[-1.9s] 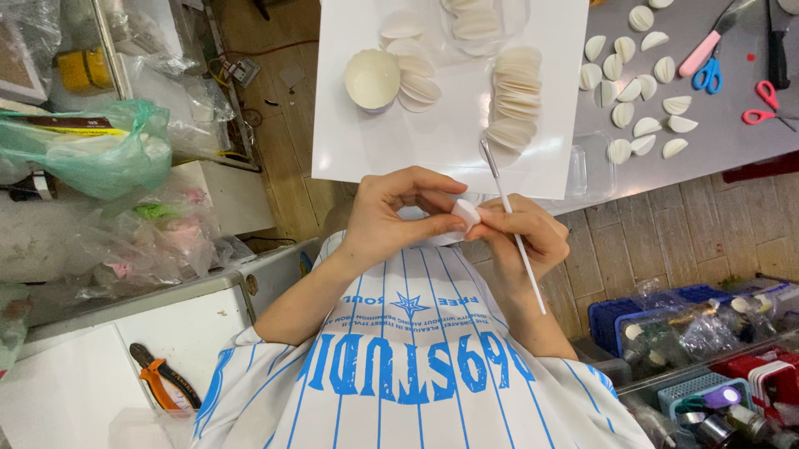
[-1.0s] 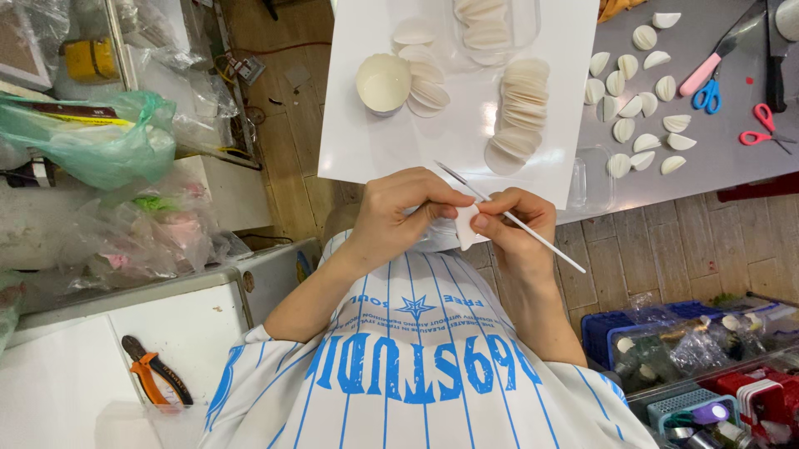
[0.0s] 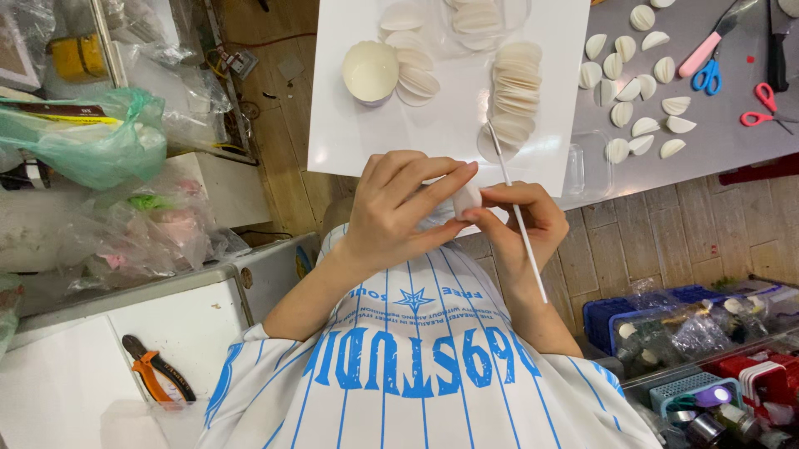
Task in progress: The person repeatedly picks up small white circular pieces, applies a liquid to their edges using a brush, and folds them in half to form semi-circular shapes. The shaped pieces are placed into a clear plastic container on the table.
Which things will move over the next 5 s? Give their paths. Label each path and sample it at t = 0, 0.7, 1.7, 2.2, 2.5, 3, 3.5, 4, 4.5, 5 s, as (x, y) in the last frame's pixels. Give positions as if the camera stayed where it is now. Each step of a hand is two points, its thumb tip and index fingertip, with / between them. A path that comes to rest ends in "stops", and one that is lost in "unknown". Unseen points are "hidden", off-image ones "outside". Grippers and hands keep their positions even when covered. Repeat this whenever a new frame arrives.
thin white-handled brush: (517, 212) (506, 211) (502, 213) (533, 232) (558, 210) (559, 156) (533, 183) (503, 200) (479, 214) (506, 201)
fanned bundle of folded white circles: (466, 202) (458, 215) (460, 210) (435, 75) outside (364, 6) stops
folded white circular piece: hidden hidden hidden hidden (516, 145) (515, 143) (485, 176) (450, 190) (453, 241) (458, 205)
left hand: (466, 218)/(471, 169) (456, 255)/(459, 182) (460, 232)/(469, 181) (428, 108)/(421, 45) (379, 2)/outside (423, 163)/(426, 137) (449, 198)/(456, 171) (438, 175)/(446, 157) (427, 232)/(436, 226) (441, 239)/(438, 203)
right hand: (470, 208)/(489, 194) (473, 241)/(490, 212) (477, 228)/(483, 216) (514, 238)/(513, 224) (520, 196)/(535, 193) (523, 150)/(541, 146) (499, 181)/(511, 174) (470, 202)/(472, 189) (494, 225)/(472, 223) (470, 207)/(478, 193)

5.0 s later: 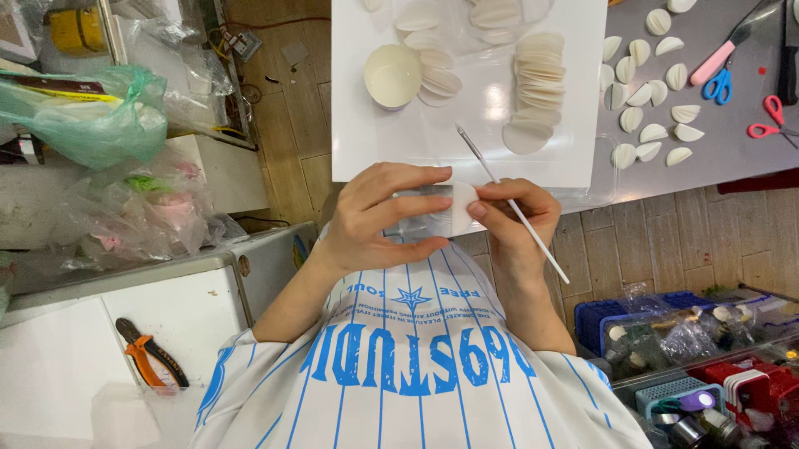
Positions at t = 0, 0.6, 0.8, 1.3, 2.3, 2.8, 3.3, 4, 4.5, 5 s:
thin white-handled brush: (512, 203) (483, 221) (481, 201) (432, 43) (556, 217) (438, 86) (482, 186) (483, 212) (506, 211) (596, 231)
folded white circular piece: (463, 206) (432, 213) (398, 209) (350, 200) (396, 221) (370, 186) (373, 193) (379, 191) (465, 218) (570, 195)
folded white circular piece: (524, 137) (524, 137) (524, 137) (524, 137) (524, 137) (524, 137) (524, 137) (524, 137) (524, 137) (555, 129)
left hand: (447, 240)/(445, 204) (421, 240)/(409, 193) (388, 238)/(384, 195) (336, 226)/(343, 193) (366, 229)/(390, 207) (376, 212)/(347, 160) (366, 205)/(363, 181) (367, 205)/(371, 184) (454, 236)/(429, 219) (527, 155)/(552, 132)
right hand: (475, 208)/(483, 194) (439, 234)/(451, 222) (449, 195)/(450, 176) (394, 53)/(406, 60) (467, 215)/(462, 203) (407, 82)/(413, 86) (426, 187)/(422, 175) (436, 217)/(429, 204) (494, 220)/(475, 208) (561, 204)/(579, 197)

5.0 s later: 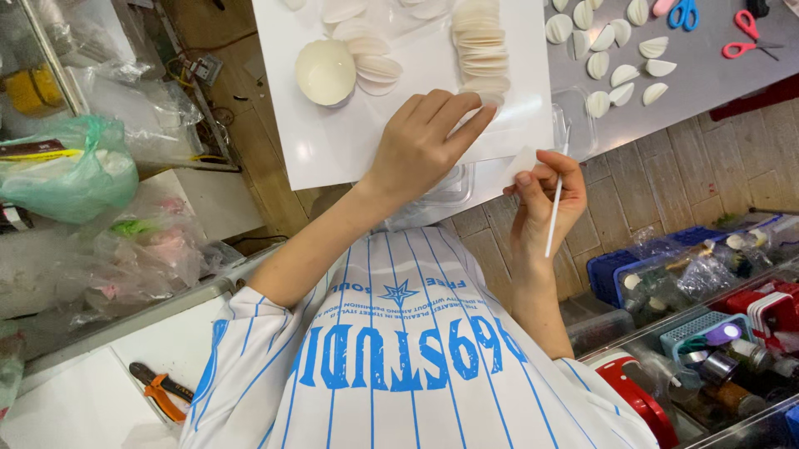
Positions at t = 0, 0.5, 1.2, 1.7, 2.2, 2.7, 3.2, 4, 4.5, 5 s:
thin white-handled brush: (557, 197) (554, 207) (519, 192) (514, 191) (520, 195) (495, 195) (521, 147) (527, 125) (536, 153) (499, 194)
folded white circular piece: (522, 166) (522, 162) (459, 167) (447, 174) (447, 182) (440, 204) (445, 152) (423, 162) (421, 147) (417, 127)
folded white circular piece: (487, 102) (491, 108) (464, 137) (445, 164) (447, 179) (440, 204) (445, 152) hidden hidden hidden
folded white circular piece: hidden hidden (472, 113) (472, 113) (472, 113) (472, 113) (472, 113) (461, 127) (482, 134) (437, 185)
left hand: (467, 134)/(484, 106) (474, 115)/(481, 104) (444, 139)/(433, 141) (432, 175)/(422, 179) (435, 187)/(429, 164) (437, 204)/(415, 161) (421, 155)/(416, 148) (419, 164)/(436, 137) (452, 159)/(450, 125) (425, 178)/(422, 164)
right hand: (518, 175)/(536, 165) (523, 168)/(536, 160) (471, 176)/(488, 168) (461, 177)/(473, 168) (457, 186)/(472, 181) (437, 205)/(454, 185) (468, 150)/(481, 139) (476, 125)/(483, 109) (482, 149)/(491, 139) (463, 184)/(457, 171)

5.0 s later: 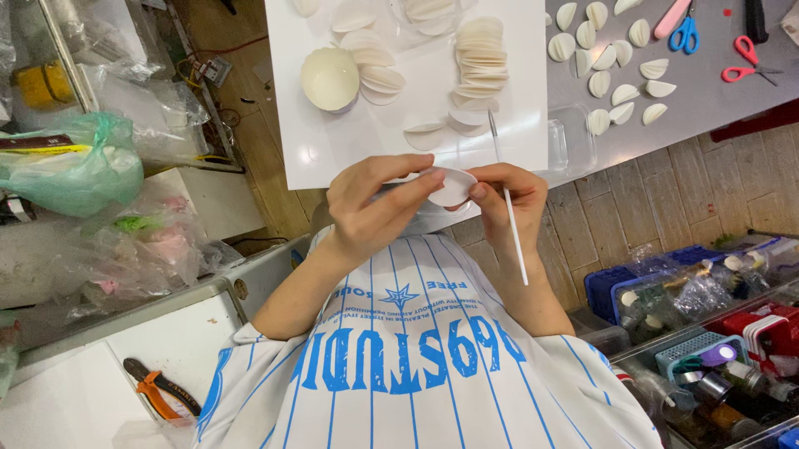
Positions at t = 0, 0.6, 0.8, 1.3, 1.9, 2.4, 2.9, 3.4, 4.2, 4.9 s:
thin white-handled brush: (508, 200) (504, 203) (504, 204) (501, 224) (509, 195) (503, 198) (497, 204) (510, 203) (445, 120) (399, 65)
folded white circular piece: (449, 187) (453, 198) (451, 198) (437, 250) (433, 211) (436, 201) (428, 211) (443, 206) (314, 196) (281, 187)
left hand: (436, 181)/(435, 166) (442, 189)/(435, 175) (436, 190)/(429, 181) (410, 240)/(426, 222) (420, 219)/(414, 199) (427, 232)/(415, 190) (426, 236)/(399, 192) (418, 237)/(400, 184) (312, 215)/(324, 189) (283, 199)/(301, 184)
right hand: (472, 188)/(466, 176) (482, 207)/(466, 185) (477, 206)/(464, 188) (464, 235)/(455, 226) (454, 200)/(466, 174) (455, 198)/(459, 176) (446, 214)/(446, 190) (433, 245)/(447, 224) (433, 109)/(402, 94) (352, 66)/(367, 80)

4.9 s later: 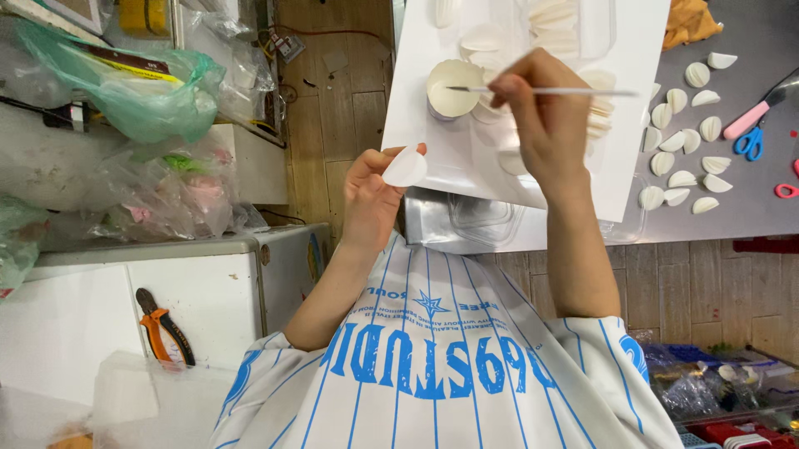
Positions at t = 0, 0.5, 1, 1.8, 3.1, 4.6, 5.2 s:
thin white-handled brush: (543, 91) (588, 205) (612, 195) (553, 213) (538, 214) (619, 199) (614, 203)
folded white circular piece: (404, 167) (456, 211) (435, 188) (444, 194) (503, 240) (562, 178) (557, 184)
left hand: (380, 179)/(394, 170) (421, 207)/(445, 201) (418, 189)/(426, 178) (431, 204)/(444, 176) (494, 257)/(479, 227) (562, 149)/(553, 149) (551, 178)/(559, 163)
right hand: (503, 80)/(501, 95) (579, 216)/(533, 203) (558, 175)/(543, 169) (509, 209)/(502, 200) (518, 239)/(511, 219) (571, 182)/(593, 190) (560, 187)/(585, 196)

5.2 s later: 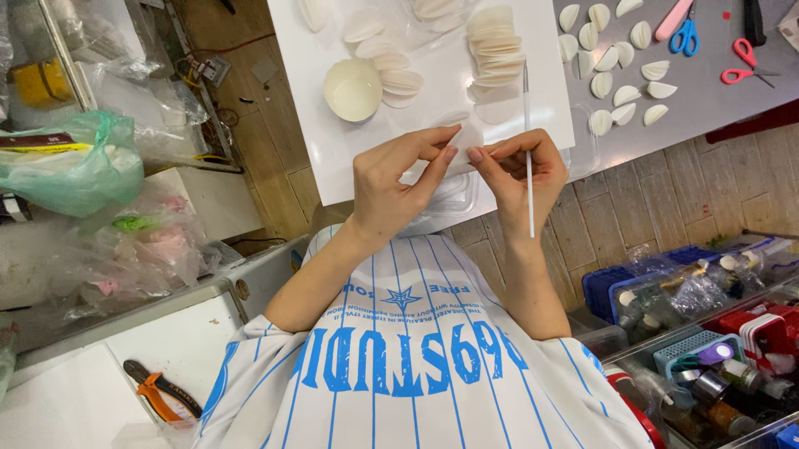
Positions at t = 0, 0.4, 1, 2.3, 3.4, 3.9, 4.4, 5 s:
thin white-handled brush: (528, 151) (520, 148) (510, 157) (494, 171) (503, 89) (471, 177) (478, 187) (476, 129)
folded white circular piece: (454, 121) (454, 121) (454, 121) (454, 121) (449, 126) (428, 196) (441, 202) (438, 127)
folded white circular piece: (464, 150) (460, 148) (448, 160) (447, 191) (398, 165) (413, 196) (429, 205) (431, 129)
left hand: (450, 148)/(451, 131) (458, 161)/(447, 158) (440, 158)/(434, 144) (430, 195)/(425, 190) (390, 183)/(386, 166) (409, 196)/(404, 180) (424, 231)/(413, 191) (381, 172)/(383, 154)
right hand: (474, 150)/(500, 152) (468, 152)/(489, 156) (453, 173)/(478, 178) (454, 186)/(462, 183) (465, 122)/(471, 109) (430, 205)/(431, 187) (441, 196)/(441, 188) (445, 142)/(451, 132)

